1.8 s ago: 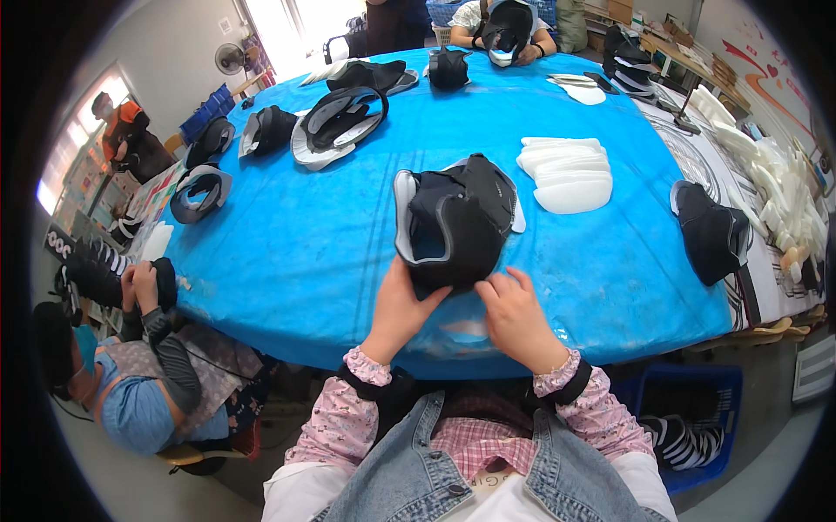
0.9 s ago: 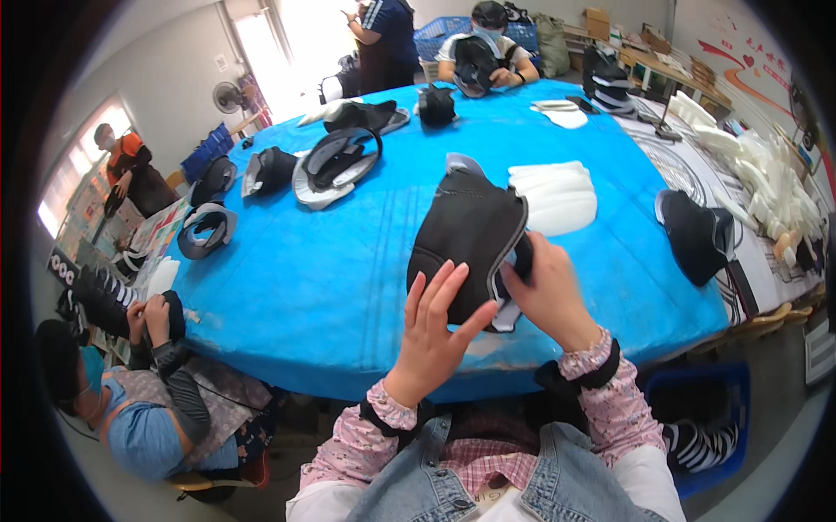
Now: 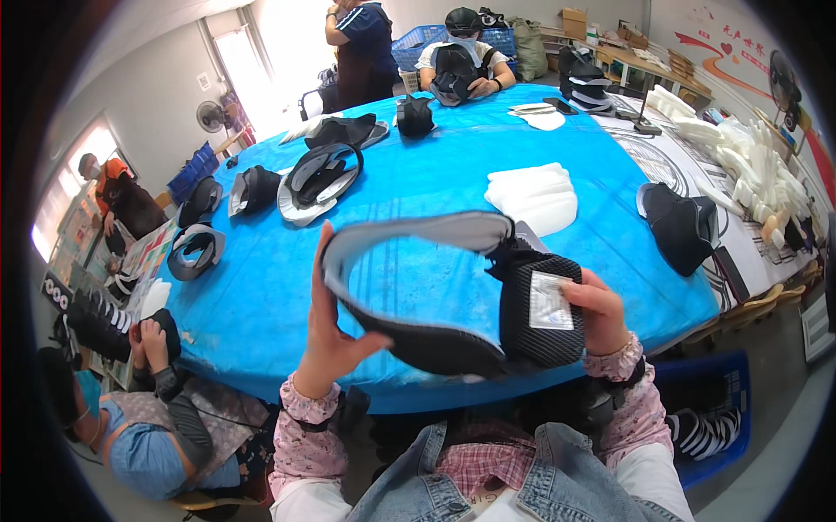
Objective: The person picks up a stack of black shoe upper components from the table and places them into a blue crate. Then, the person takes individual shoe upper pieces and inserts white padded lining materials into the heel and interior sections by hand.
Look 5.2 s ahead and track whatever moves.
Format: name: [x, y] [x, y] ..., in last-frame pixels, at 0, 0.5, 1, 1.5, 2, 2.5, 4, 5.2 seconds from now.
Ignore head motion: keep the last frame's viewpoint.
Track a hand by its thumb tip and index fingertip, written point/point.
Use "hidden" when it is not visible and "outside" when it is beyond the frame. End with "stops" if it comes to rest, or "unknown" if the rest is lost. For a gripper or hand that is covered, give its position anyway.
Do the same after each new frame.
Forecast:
black shoe upper with grey lining: [451, 294] [469, 278] [454, 289] [453, 262] [443, 206] [402, 238] [375, 223] [392, 235]
white foam heel pad: [541, 215] [541, 215] [541, 215] [541, 215] [541, 215] [541, 215] [549, 258] [552, 270]
left hand: [400, 339]/[329, 237] [447, 351]/[412, 253] [400, 259]/[399, 236] [383, 242]/[410, 236] [390, 237]/[403, 222] [379, 270]/[383, 258] [372, 263]/[376, 263] [383, 270]/[386, 266]
right hand: [572, 283]/[540, 269] [542, 281]/[514, 257] [547, 256]/[510, 244] [607, 216]/[582, 183] [513, 216]/[495, 209] [558, 227]/[577, 211] [580, 264]/[583, 252] [592, 272]/[588, 267]

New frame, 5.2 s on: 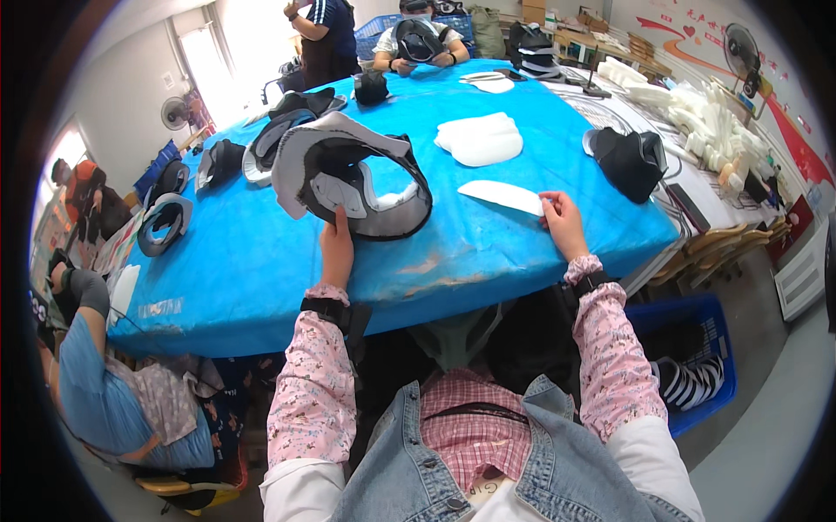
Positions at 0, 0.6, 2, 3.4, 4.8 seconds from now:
black shoe upper with grey lining: [350, 176] [350, 188] [336, 198] [341, 202] [345, 200]
left hand: [342, 207]/[346, 209] [339, 216]/[345, 217] [327, 226]/[333, 246] [334, 227]/[340, 226] [338, 221]/[347, 229]
right hand: [544, 200]/[541, 198] [565, 248]/[561, 247] [556, 328]/[552, 327] [551, 422]/[548, 424] [559, 409]/[556, 410]

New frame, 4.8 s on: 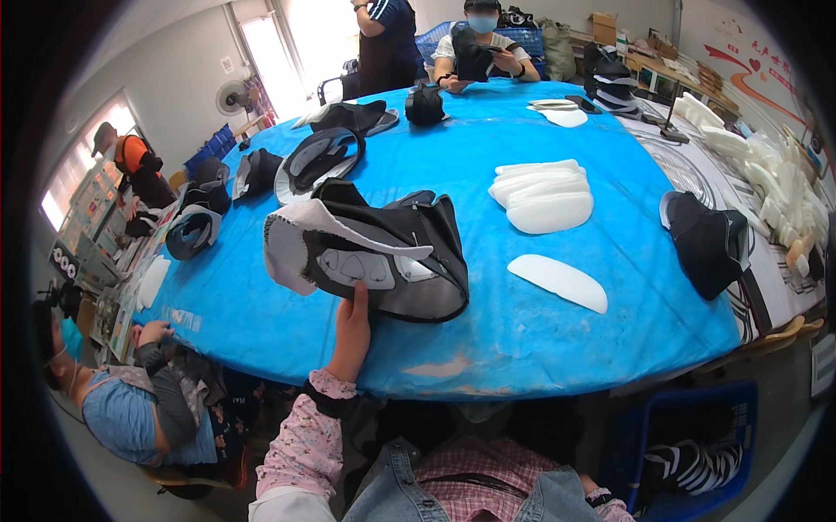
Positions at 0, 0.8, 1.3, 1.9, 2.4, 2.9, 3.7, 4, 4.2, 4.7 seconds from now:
black shoe upper with grey lining: [372, 254] [373, 254] [376, 262] [379, 256] [382, 254] [379, 233] [379, 231] [383, 230] [383, 226] [392, 228]
white foam heel pad: [559, 281] [559, 281] [559, 281] [559, 281] [559, 281] [559, 281] [559, 281] [559, 269] [568, 267] [578, 276]
left hand: [360, 282]/[374, 285] [360, 283]/[370, 280] [362, 293]/[370, 289] [363, 288]/[370, 283] [369, 286]/[379, 285] [371, 267]/[377, 267] [367, 267]/[374, 264] [367, 265]/[372, 256] [370, 262]/[374, 252] [366, 271]/[373, 256]
right hand: [570, 477]/[567, 478] [546, 402]/[546, 392] [442, 378]/[440, 371] [441, 371]/[441, 366] [440, 392]/[442, 386] outside [620, 300]/[600, 293] [580, 287]/[606, 274] [584, 290]/[608, 274] [625, 276]/[616, 286]

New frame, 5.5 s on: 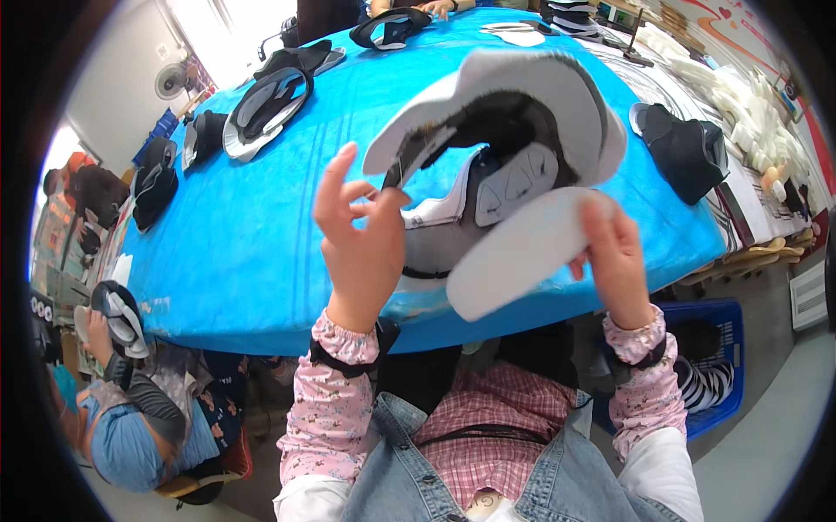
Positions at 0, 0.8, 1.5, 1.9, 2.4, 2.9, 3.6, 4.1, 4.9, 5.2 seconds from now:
black shoe upper with grey lining: [496, 163] [469, 140] [465, 160] [460, 157] [461, 157] [498, 144] [517, 152] [527, 151] [536, 144] [541, 143]
white foam heel pad: [526, 251] [421, 252] [414, 248] [411, 252] [413, 250] [449, 223] [459, 225] [464, 227] [492, 208] [502, 202]
left hand: [392, 203]/[386, 180] [426, 298]/[407, 197] [404, 258]/[399, 230] [398, 251]/[394, 239] [394, 250]/[396, 226] [429, 235]/[432, 181] [453, 255]/[452, 191] unknown
right hand: [593, 199]/[563, 214] [471, 186]/[463, 193] [430, 269]/[428, 233] [433, 260]/[435, 242] [440, 238]/[444, 245] [458, 196]/[482, 210] [476, 211]/[501, 227] [476, 212]/[497, 228] [483, 218]/[498, 222] [495, 220]/[522, 216]

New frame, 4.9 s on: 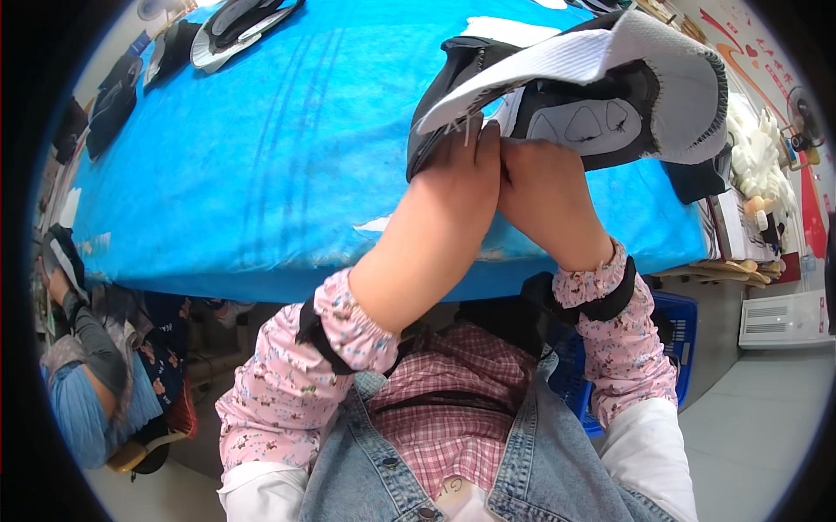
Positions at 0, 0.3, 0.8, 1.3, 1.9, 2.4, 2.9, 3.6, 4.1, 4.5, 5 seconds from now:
black shoe upper with grey lining: [568, 98] [570, 99] [561, 130] [508, 100] [542, 131] [543, 135] [543, 130] [537, 138] [538, 123] [539, 113] [366, 86]
white foam heel pad: [498, 155] [509, 150] [508, 173] [496, 169] [501, 173] [500, 180] [499, 176] [502, 178] [494, 168] [504, 169] [458, 166]
left hand: [472, 185]/[489, 129] [467, 170]/[487, 121] [474, 178]/[522, 134] [477, 178]/[503, 124] [471, 185]/[495, 152] [470, 190]/[498, 149] [452, 188]/[491, 148] [466, 191]/[482, 161] [476, 163]/[505, 129] [481, 156]/[495, 121] [446, 152]/[456, 107]
right hand: [486, 163]/[501, 171] [500, 168]/[527, 170] [534, 162]/[541, 165] [524, 179]/[538, 170] [524, 173]/[536, 162] [527, 167]/[537, 163] [533, 175]/[533, 162] [526, 164]/[531, 157] [521, 156]/[521, 139] [564, 206]/[571, 197] [471, 151]/[497, 104]

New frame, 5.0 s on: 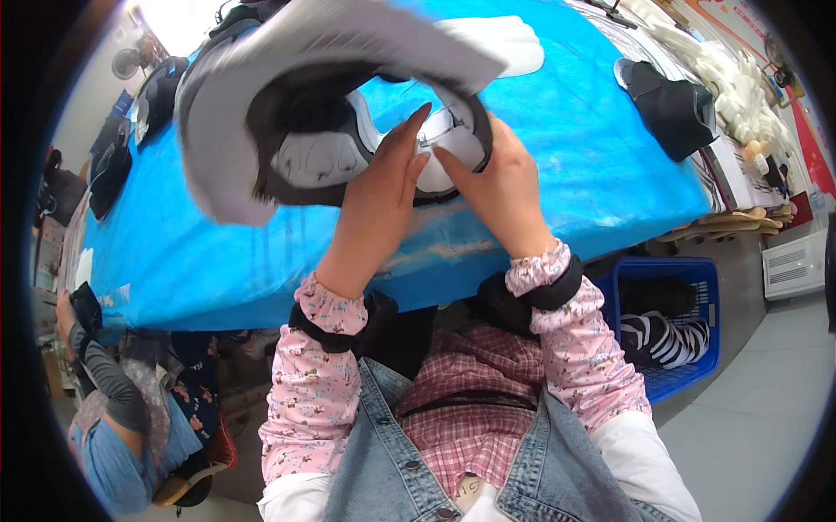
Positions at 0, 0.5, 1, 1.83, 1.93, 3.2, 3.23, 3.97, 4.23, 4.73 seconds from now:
black shoe upper with grey lining: [340, 111] [327, 114] [319, 131] [324, 136] [348, 107] [473, 324] [471, 324] [483, 395] [523, 406] [479, 241]
white foam heel pad: [439, 167] [420, 168] [397, 183] [411, 173] [434, 171] hidden hidden hidden hidden hidden
left hand: [424, 156]/[426, 113] [388, 165]/[385, 126] [365, 171]/[347, 186] [379, 194]/[379, 160] [412, 215]/[416, 180] [290, 36]/[392, 99] [290, 32]/[392, 100] [290, 89]/[385, 175] [145, 153]/[498, 311] [463, 102]/[477, 63]
right hand: [450, 151]/[465, 102] [465, 164]/[454, 105] [457, 166]/[435, 110] [455, 158]/[440, 101] [468, 140]/[472, 100] [579, 49]/[498, 216] [592, 47]/[511, 211] [697, 120]/[563, 279] [593, 125]/[499, 223] [488, 107]/[467, 92]

